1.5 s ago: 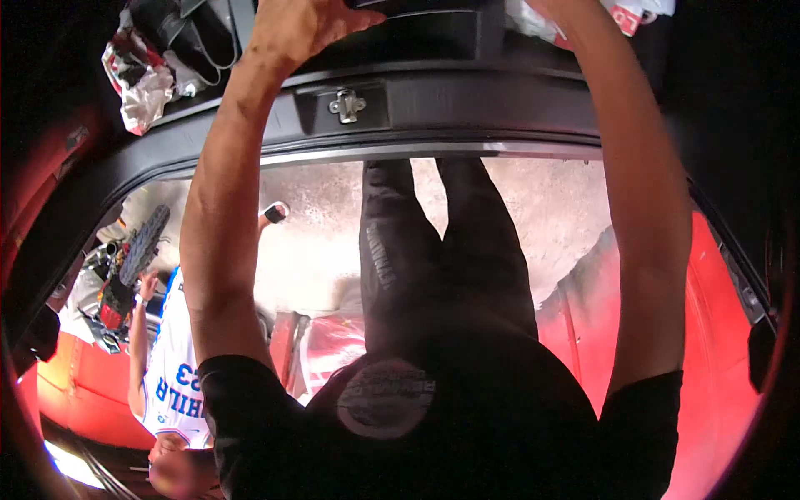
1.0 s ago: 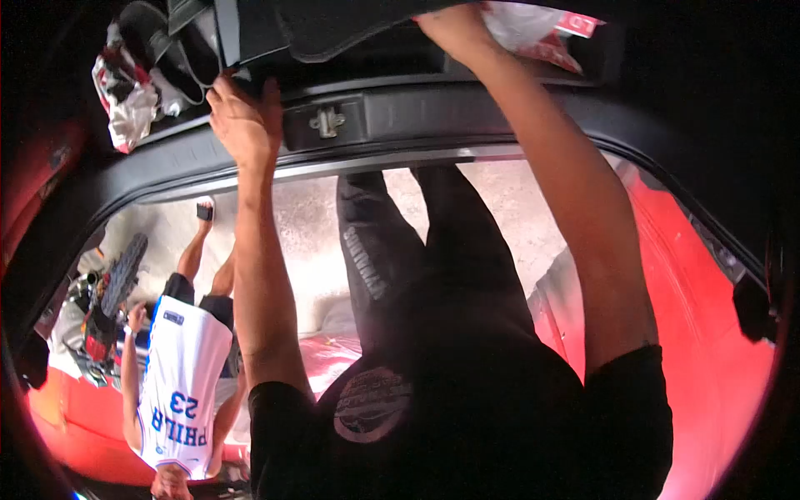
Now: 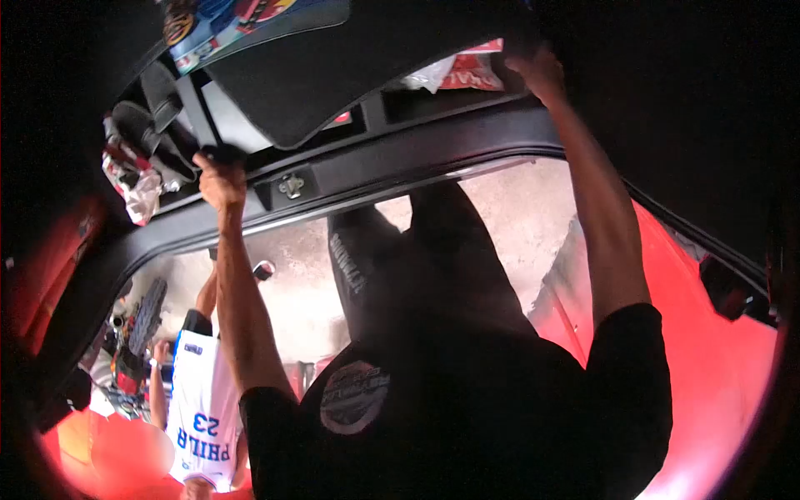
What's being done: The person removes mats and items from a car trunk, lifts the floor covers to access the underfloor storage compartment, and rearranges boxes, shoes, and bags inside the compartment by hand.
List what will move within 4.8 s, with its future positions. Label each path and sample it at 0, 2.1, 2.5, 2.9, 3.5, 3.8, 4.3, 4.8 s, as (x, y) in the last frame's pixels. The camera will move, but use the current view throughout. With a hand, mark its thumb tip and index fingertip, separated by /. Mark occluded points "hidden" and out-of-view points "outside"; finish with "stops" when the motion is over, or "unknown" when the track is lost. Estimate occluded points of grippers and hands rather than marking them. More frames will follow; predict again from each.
red dashcam box: hidden (196, 32) (213, 29) (220, 41) (208, 36) (205, 39) (196, 55) (195, 71)
dark gray box with red sticker: (256, 122) (256, 122) (256, 122) (265, 105) (264, 110) (270, 110) (265, 143) (260, 139)
black divided storage tray: (306, 125) (274, 101) stops
left hand: (235, 156)/(205, 155) (134, 13)/(130, 4) (221, 62)/(204, 34) (248, 80)/(238, 65) (214, 69)/(215, 62) (219, 59)/(223, 58) (209, 76)/(209, 69) (217, 76)/(206, 60)
right hand: (508, 60)/(529, 46) outside (277, 20)/(269, 1) (291, 34)/(260, 11) (285, 13)/(249, 17) (292, 20)/(259, 15) (296, 27)/(250, 23) (299, 41)/(257, 30)

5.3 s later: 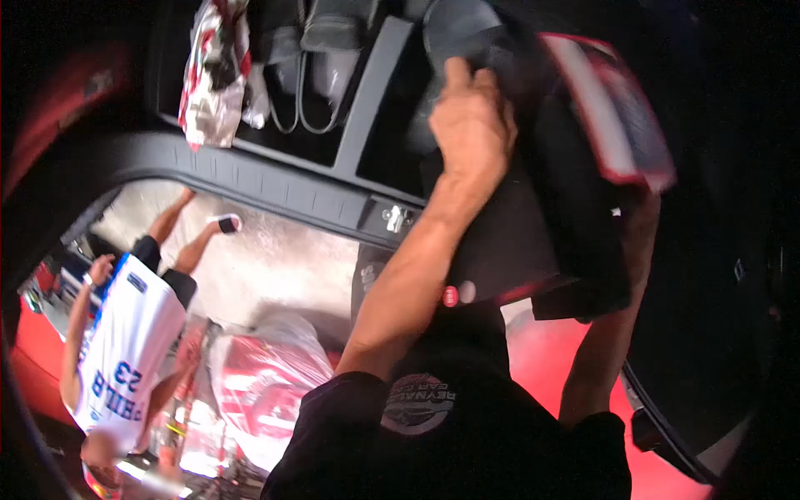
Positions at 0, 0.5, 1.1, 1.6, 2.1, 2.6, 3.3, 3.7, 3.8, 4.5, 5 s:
red dashcam box: (610, 110) (669, 139) (698, 180) (696, 203) (690, 201) (691, 201) (687, 201) (693, 203) (697, 202) (491, 0) (564, 20)
dark gray box with red sticker: (525, 212) (531, 209) (548, 208) (597, 208) (585, 203) (574, 196) (574, 196) (576, 197) (577, 197) (550, 198) (550, 198)
dark slide sandal: (460, 62) (465, 73) (482, 82) (482, 82) (466, 122) (396, 138) (490, 96) (504, 88) (484, 58) (501, 110) (501, 110)
dark slide sandal: hidden hidden hidden hidden hidden hidden hidden hidden hidden (438, 110) (436, 92)
left hand: (499, 106)/(490, 94) (473, 105)/(469, 96) (520, 191)/(482, 142) (574, 201)/(596, 174) (420, 120)/(461, 61) (280, 79)/outside (481, 103)/(510, 72) (484, 95)/(517, 67) (466, 71)/(495, 37) (392, 140)/(411, 117) (433, 118)/(419, 108)
right hand: (623, 179)/(626, 160) (649, 204)/(659, 190) (666, 222)/(668, 212) (667, 239)/(669, 226) (658, 235)/(664, 226) (652, 237)/(661, 223) (651, 240)/(656, 227) (659, 240)/(663, 219) (669, 243)/(670, 222) (506, 104)/(527, 37) (539, 87)/(555, 70)

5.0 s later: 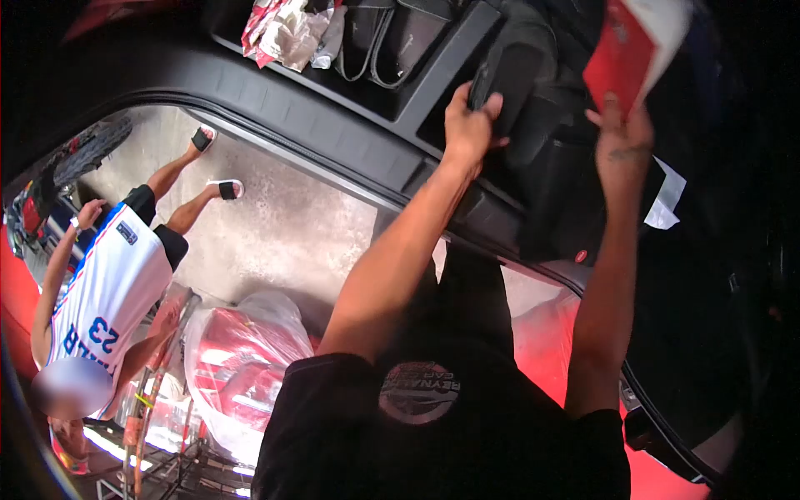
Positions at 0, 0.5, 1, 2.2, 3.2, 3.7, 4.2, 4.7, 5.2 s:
red dashcam box: (635, 47) (539, 79) (578, 62) stops
dark gray box with red sticker: (569, 200) (569, 200) (588, 193) (548, 99) (549, 133) stops
dark slide sandal: (502, 77) (483, 126) (523, 97) hidden hidden hidden hidden hidden hidden
crumpled red and white plastic bag: (288, 31) (288, 31) (288, 31) (288, 31) (288, 31) (288, 31) outside (277, 3) (277, 3)
black divided storage tray: (481, 94) (481, 94) (481, 94) (481, 94) (481, 108) (485, 101) (489, 94) (536, 92) (536, 92)
left hand: (503, 98)/(484, 88) (469, 99)/(459, 89) (553, 180)/(528, 155) (541, 148)/(526, 98) (229, 19)/(206, 11) (216, 22)/(198, 22) outside unknown
right hand: (606, 91)/(614, 83) (623, 113)/(606, 75) (629, 223)/(636, 206) (590, 99)/(586, 60) (408, 124)/(437, 128) (411, 127)/(440, 123) (415, 158)/(441, 134) (595, 63)/(618, 25) (615, 76)/(632, 35)

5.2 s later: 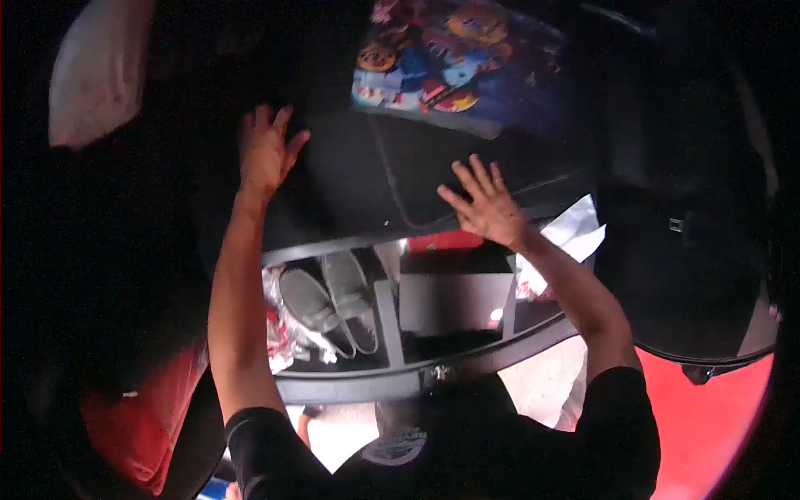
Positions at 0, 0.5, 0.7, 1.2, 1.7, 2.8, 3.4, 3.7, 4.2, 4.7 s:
black carpet mat: (475, 162) (456, 164) (455, 162) (437, 121) hidden hidden (379, 70) (379, 70) (379, 70) hidden
colorful cartoon-print mat: (452, 69) (441, 79) (430, 89) hidden hidden hidden hidden hidden outside outside
black floor cover panel with brown underside: (319, 181) (320, 182) (326, 187) (336, 180) (321, 268) (345, 276) (362, 283) (356, 283) (389, 268) (460, 302)
black floor cover panel with brown underside: (538, 204) (538, 204) (538, 204) (538, 204) (538, 204) (529, 267) (516, 257) (508, 254) (530, 257) (556, 215)
left hand: (303, 133)/(289, 108) (302, 127)/(284, 123) (297, 125)/(282, 114) (297, 128)/(287, 115) (310, 315)/(306, 294) (343, 297)/(343, 278) (379, 312)/(359, 288) (378, 317)/(356, 294) (399, 346)/(385, 301) (525, 194)/(515, 195)
right hand: (461, 220)/(443, 187) (488, 198)/(465, 171) (488, 164)/(470, 133) (489, 145)/(469, 119) (474, 128)/(456, 99) (470, 198)/(475, 190) (471, 209)/(478, 200) (468, 207)/(476, 200) (512, 231)/(510, 204) (599, 291)/(612, 279)

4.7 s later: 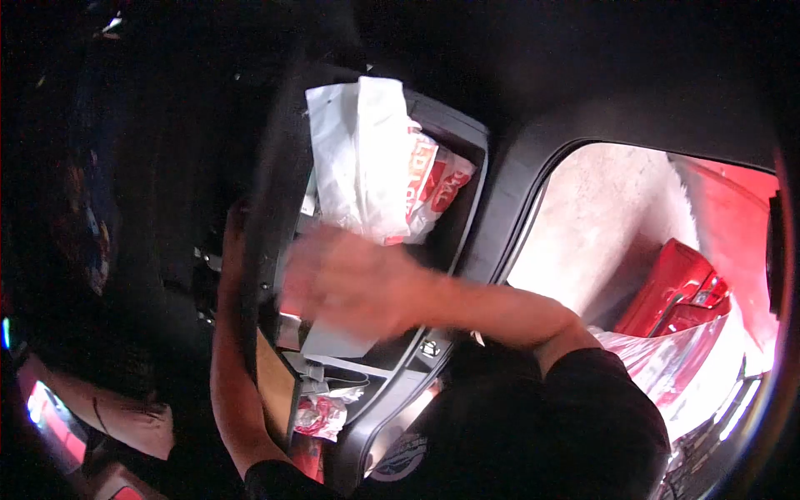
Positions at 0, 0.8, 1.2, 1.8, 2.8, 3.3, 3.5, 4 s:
black floor cover panel with brown underside: (278, 187) (289, 190) (280, 210) (274, 207) (285, 195) (278, 189) (278, 184) (271, 214)
white plastic bag with red lettering: (375, 160) (375, 160) (375, 160) (375, 160) (375, 160) (366, 207) stops
left hand: (247, 216)/(260, 207) (254, 219)/(268, 226) (259, 217)/(260, 213) (253, 210)/(265, 213) (251, 222)/(261, 220) (253, 222)/(255, 213) (250, 231)/(254, 222) (215, 306)/(219, 293)
right hand: (312, 306)/(289, 286) (409, 91)/(411, 76) (442, 134)/(432, 100) (449, 138)/(427, 117) (413, 85)/(420, 73) (374, 144)/(362, 110) (382, 176)/(366, 137) (391, 146)/(382, 126)

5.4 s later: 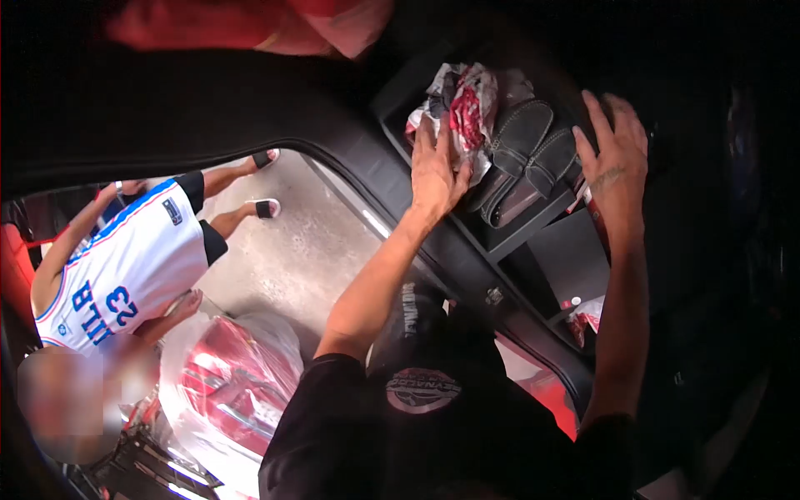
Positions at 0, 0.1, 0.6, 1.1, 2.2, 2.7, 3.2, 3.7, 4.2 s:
black floor cover panel with brown underside: (641, 262) (641, 262) (641, 262) (641, 262) (641, 262) (641, 262) (553, 82) (551, 84) (547, 87)
crumpled red and white plastic bag: (456, 115) (455, 106) (465, 59) (465, 59) (465, 59) (465, 59) (465, 59) hidden hidden
black divided storage tray: (531, 225) (531, 225) (569, 195) (574, 188) (585, 187) (559, 190) (516, 214) (500, 226) hidden
left hand: (467, 163)/(445, 117) (453, 155)/(443, 109) (401, 34)/(395, 35) (401, 21)/(391, 21) (422, 18)/(410, 10) (414, 20)/(410, 12) (411, 22)/(406, 14) (389, 38)/(371, 18) (384, 47)/(356, 28)
right hand: (588, 133)/(583, 99) (531, 110)/(514, 76) (475, 159)/(478, 129) (531, 191)/(546, 203) (537, 187)/(551, 195) (565, 201)/(574, 195) (623, 62)/(621, 89) (627, 64)/(625, 97) (628, 63)/(626, 95)

